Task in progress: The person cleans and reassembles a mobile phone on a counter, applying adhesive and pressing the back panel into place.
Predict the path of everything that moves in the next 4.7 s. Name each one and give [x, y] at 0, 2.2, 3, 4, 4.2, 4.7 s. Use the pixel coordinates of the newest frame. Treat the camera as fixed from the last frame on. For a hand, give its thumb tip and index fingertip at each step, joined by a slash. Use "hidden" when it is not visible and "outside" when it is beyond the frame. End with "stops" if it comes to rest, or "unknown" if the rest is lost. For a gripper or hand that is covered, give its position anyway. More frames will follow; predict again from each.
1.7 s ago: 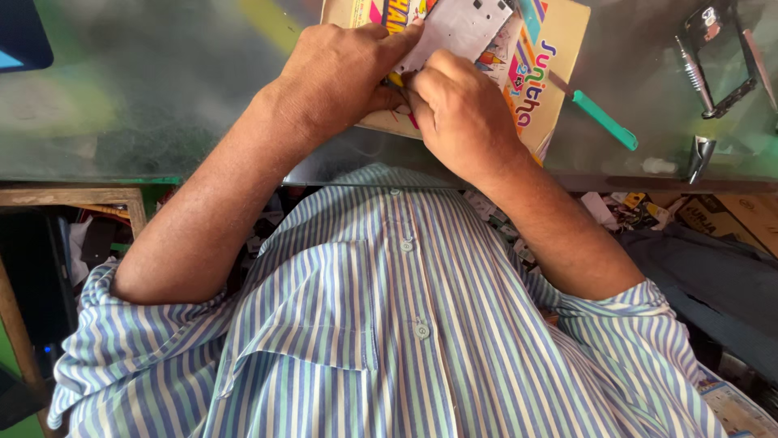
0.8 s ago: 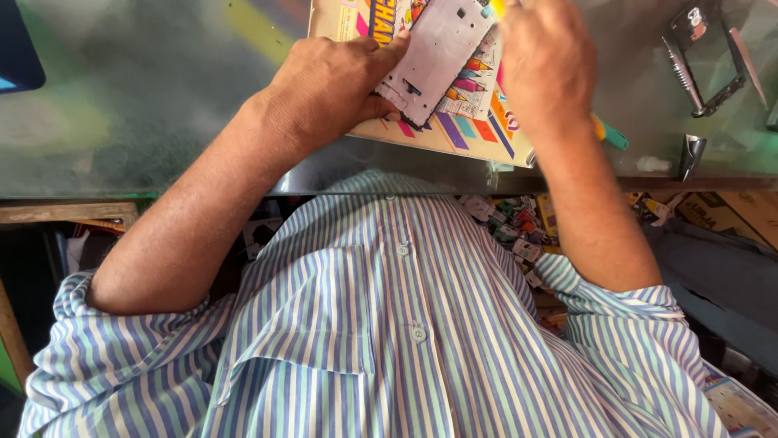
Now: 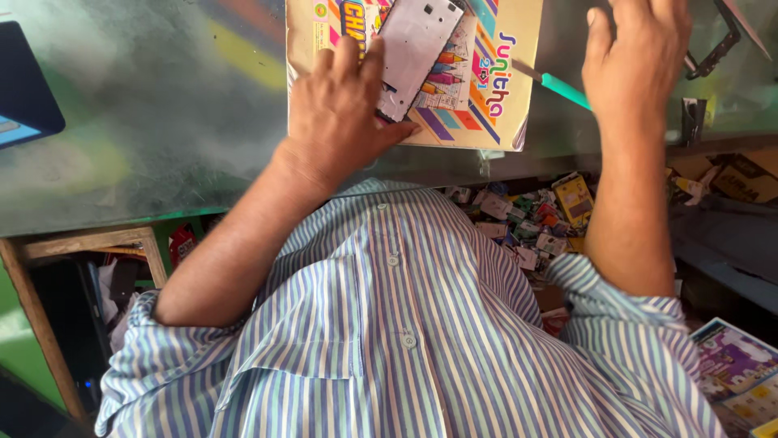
phone body with silver plate: [413, 51] hidden [461, 58] [518, 66] [515, 55] [482, 70]
left hand: [407, 124]/[371, 33] [143, 64]/[153, 82] [428, 82]/[439, 76] [254, 21]/[247, 39] [309, 95]/[260, 31] [452, 64]/[446, 58]
right hand: [599, 30]/[603, 11] [463, 144]/[469, 121] [461, 77]/[520, 7] [550, 62]/[561, 22] [568, 45]/[561, 19] [550, 61]/[524, 47]

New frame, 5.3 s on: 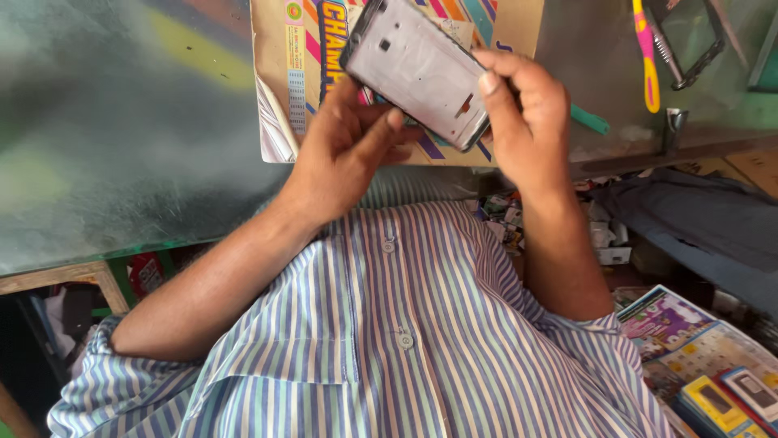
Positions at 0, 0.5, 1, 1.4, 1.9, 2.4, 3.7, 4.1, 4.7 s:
phone body with silver plate: [419, 71] [373, 85] stops
left hand: [396, 119]/[389, 70] [397, 165]/[378, 172] [414, 161]/[394, 172] [425, 164]/[401, 179] [370, 162]/[348, 174] [403, 179]/[381, 182] [468, 70]/outside [394, 2]/outside [383, 2]/outside
right hand: [485, 77]/[478, 59] [605, 71]/[604, 53] [558, 153]/[572, 143] [772, 149]/[770, 159] outside/[766, 225] [598, 144]/[632, 142] unknown

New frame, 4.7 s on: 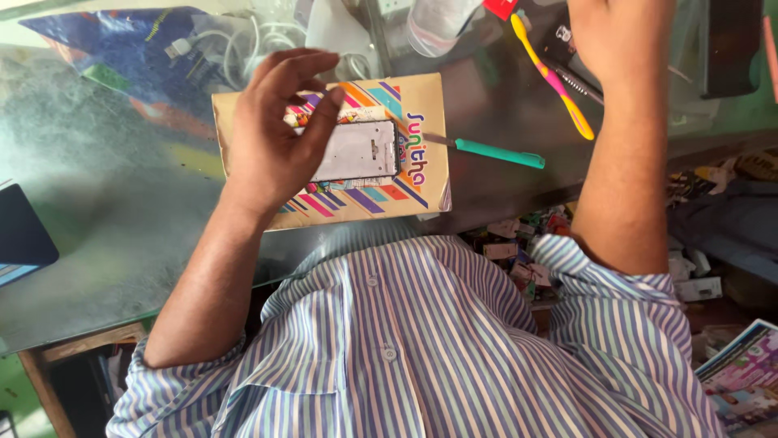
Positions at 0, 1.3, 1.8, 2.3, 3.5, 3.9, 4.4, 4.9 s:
yellow and pink toothbrush: [553, 79] [303, 168] [377, 79] hidden [292, 108] [394, 122] [408, 172] [414, 181]
clear spray bottle: [442, 19] [442, 19] outside outside [533, 11] [546, 130] [471, 186] [486, 197]
small clear bottle cap: hidden outside outside hidden [139, 177] stops
left hand: [335, 91]/[331, 62] [279, 129]/[289, 105] outside outside [281, 128]/[271, 130] [373, 109]/[395, 107] [383, 138]/[396, 26] [378, 147]/[402, 33]
right hand: outside [430, 60]/[451, 35] outside outside [535, 8]/[551, 3] [571, 91]/[572, 25] [481, 176]/outside [517, 181]/outside

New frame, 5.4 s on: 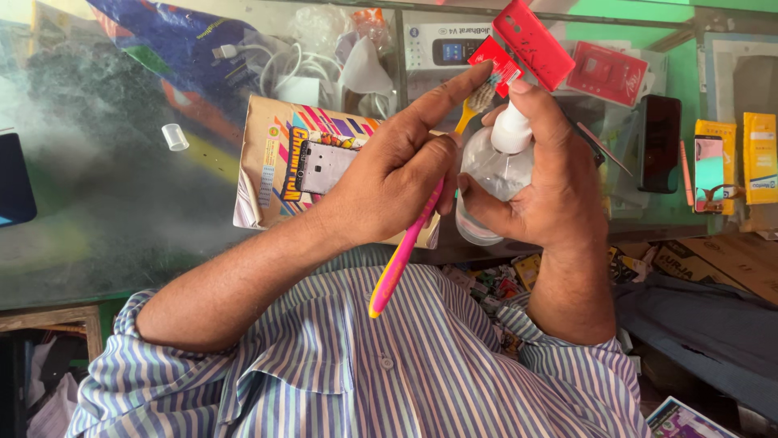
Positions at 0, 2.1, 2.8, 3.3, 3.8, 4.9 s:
yellow and pink toothbrush: [428, 204] [58, 240] [252, 206] [338, 223] [206, 245] [215, 219]
clear spray bottle: [496, 176] hidden [589, 112] [685, 197] [632, 177] [632, 177]
left hand: [442, 149]/[481, 66] outside [248, 156]/[237, 92] [358, 200]/[375, 145] [198, 210]/[173, 152] [199, 193]/[177, 145]
right hand: [465, 182]/[521, 93] [577, 179]/[584, 166] [566, 132]/[638, 91] [682, 193]/[718, 191] [618, 185]/[627, 182] [364, 168]/[353, 148]

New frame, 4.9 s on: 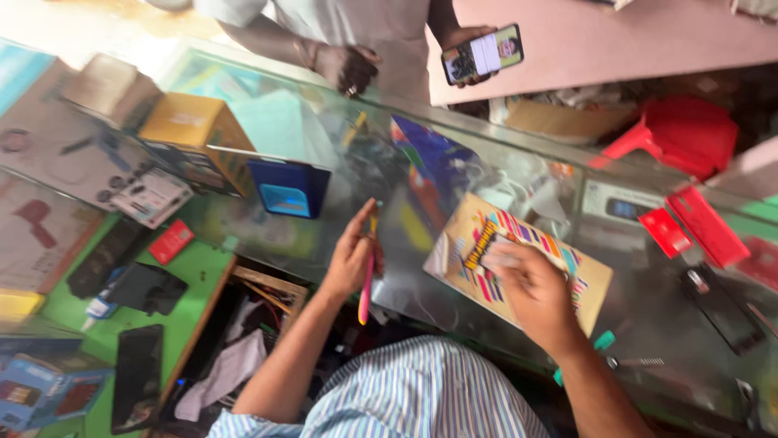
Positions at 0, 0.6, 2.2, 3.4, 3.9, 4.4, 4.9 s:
yellow and pink toothbrush: [370, 262] [406, 247] [403, 270] [428, 273] [517, 275] [584, 296] [589, 301]
left hand: [369, 240]/[372, 203] [422, 218]/[430, 175] [410, 243]/[415, 206] [443, 246]/[458, 213] [504, 271]/[499, 219] [491, 303]/[502, 261] [489, 305]/[503, 262]
right hand: [500, 270]/[498, 252] outside unknown

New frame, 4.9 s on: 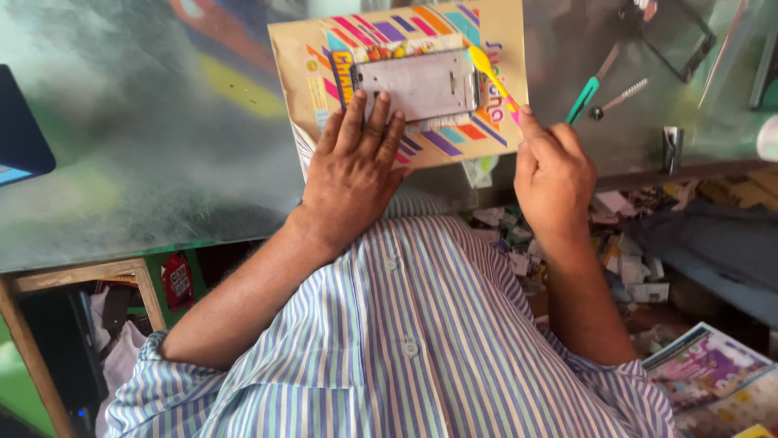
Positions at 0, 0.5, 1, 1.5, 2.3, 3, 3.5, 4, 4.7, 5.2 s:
yellow and pink toothbrush: [515, 113] [478, 174] [486, 179] [448, 193] [433, 177] [532, 146] [429, 157] [462, 154] [513, 142] [522, 135]
left hand: [405, 176]/[398, 116] [407, 183]/[399, 126] [392, 161]/[402, 119] [379, 161]/[373, 101] [373, 159]/[363, 94] [384, 173]/[374, 106] [387, 170]/[375, 103] [373, 171]/[359, 104] [388, 170]/[377, 103] [382, 157]/[371, 85]
right hand: [526, 140]/[523, 109] [494, 197]/[494, 174] [497, 196]/[494, 170] [462, 205]/[458, 187] [447, 195]/[435, 172] [533, 167]/[535, 141] [442, 179]/[433, 154] [475, 175]/[473, 154] [515, 163]/[515, 133] [521, 156]/[522, 131]

